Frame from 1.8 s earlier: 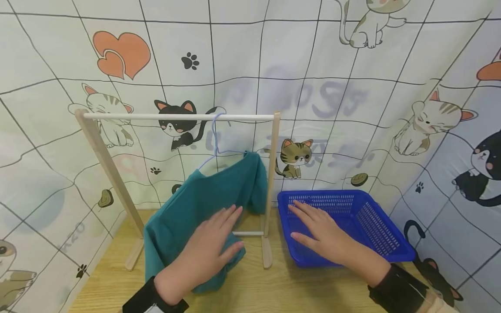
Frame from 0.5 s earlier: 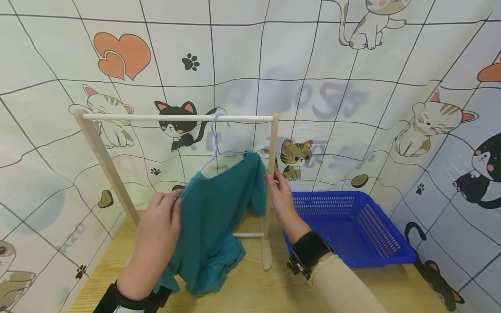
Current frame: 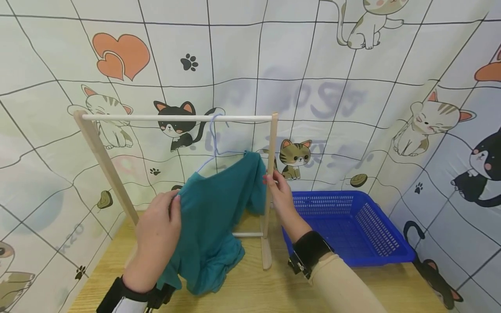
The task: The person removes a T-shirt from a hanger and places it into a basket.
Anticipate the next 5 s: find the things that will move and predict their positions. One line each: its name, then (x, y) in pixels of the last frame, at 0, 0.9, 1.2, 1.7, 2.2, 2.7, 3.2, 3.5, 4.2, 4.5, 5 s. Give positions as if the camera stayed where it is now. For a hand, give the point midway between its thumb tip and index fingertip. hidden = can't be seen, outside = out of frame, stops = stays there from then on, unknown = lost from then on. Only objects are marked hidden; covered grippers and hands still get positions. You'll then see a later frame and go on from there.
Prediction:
teal T-shirt: (210, 217) (205, 213) (204, 211) (201, 214) (201, 230) (201, 241) (206, 253) (204, 257) (201, 261) (200, 265) (218, 265)
light blue wire hanger: (214, 158) (203, 151) (200, 149) (191, 154) (195, 176) (198, 191) (204, 210) (202, 220) (209, 234) (205, 239) (232, 255)
left hand: (182, 195) (170, 195) (166, 193) (157, 204) (160, 223) (164, 237) (168, 252) (167, 261) (160, 274) (153, 278) (167, 284)
right hand: (271, 172) (270, 172) (270, 172) (270, 171) (270, 172) (270, 173) (289, 177) (292, 189) (273, 223) (270, 230) (255, 257)

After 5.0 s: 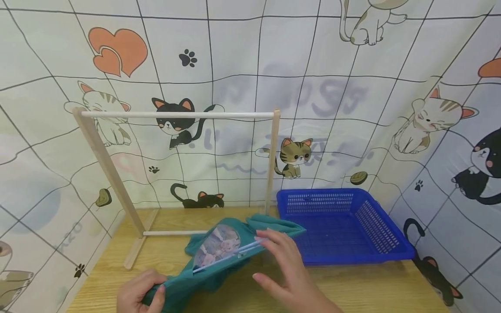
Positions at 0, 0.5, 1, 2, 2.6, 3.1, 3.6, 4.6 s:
teal T-shirt: (219, 265) (228, 277) (231, 279) (231, 279) (231, 275) stops
light blue wire hanger: (233, 254) (242, 272) (249, 281) (260, 262) (264, 256) (265, 253) (266, 248) (264, 246)
left hand: (168, 284) (180, 288) (192, 283) (185, 267) (180, 262) (174, 259) (170, 258) (176, 260)
right hand: (257, 257) (254, 275) (256, 282) (274, 263) (282, 254) (288, 252) (293, 249) (293, 249)

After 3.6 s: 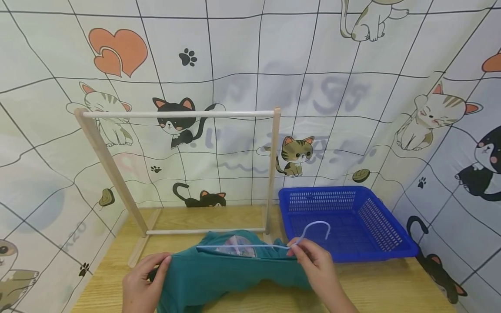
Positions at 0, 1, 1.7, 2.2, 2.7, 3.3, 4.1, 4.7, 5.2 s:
teal T-shirt: (232, 270) (233, 272) (238, 275) (240, 278) (241, 274) stops
light blue wire hanger: (268, 247) (265, 244) (259, 262) (257, 267) (252, 260) (247, 258) (237, 257) (231, 255) (226, 253)
left hand: (173, 257) (179, 259) (206, 260) (214, 273) (199, 267) (192, 267) (175, 266) (166, 265) (161, 264)
right hand: (294, 248) (295, 247) (282, 257) (278, 260) (292, 252) (296, 253) (302, 253) (311, 252) (315, 251)

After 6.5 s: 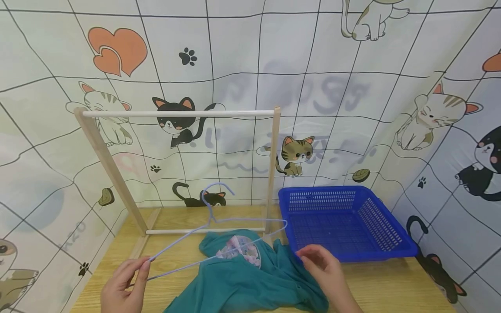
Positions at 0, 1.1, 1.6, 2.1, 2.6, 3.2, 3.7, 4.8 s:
light blue wire hanger: (214, 242) (192, 222) (190, 201) (190, 182) (191, 172) (196, 166) (202, 158) (214, 170)
left hand: (153, 261) (131, 257) (133, 238) (133, 220) (136, 209) (141, 201) (150, 190) (166, 195)
right hand: (305, 255) (300, 244) (292, 231) (285, 201) (282, 179) (275, 173) stops

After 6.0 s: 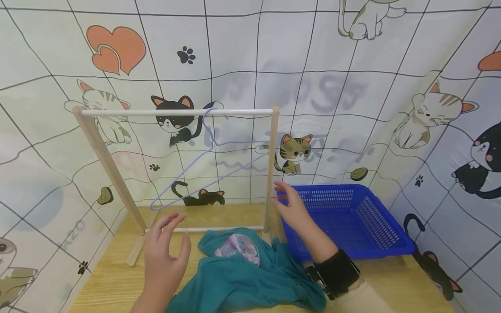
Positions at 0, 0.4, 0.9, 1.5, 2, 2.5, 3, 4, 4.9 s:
teal T-shirt: (246, 276) (246, 276) (246, 275) (240, 271) (240, 264) (248, 264) (254, 263) (260, 259) (292, 233)
left hand: (189, 226) (212, 263) (203, 292) (209, 272) (218, 259) (238, 267) (253, 263) (213, 253) (208, 252)
right hand: (276, 191) (274, 264) (296, 293) (281, 272) (269, 259) (272, 258) (270, 258) (277, 249) (311, 231)

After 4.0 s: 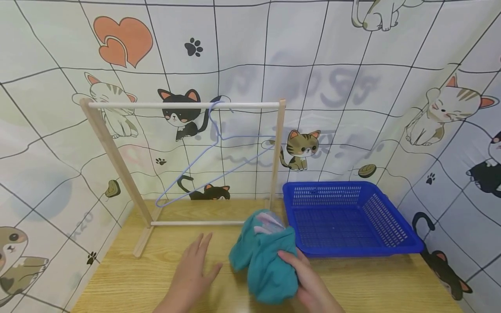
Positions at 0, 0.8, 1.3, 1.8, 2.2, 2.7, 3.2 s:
teal T-shirt: (266, 256) (300, 231) (315, 221) (329, 213) (335, 212) (334, 218) (332, 221)
right hand: (283, 246) (319, 228) unknown

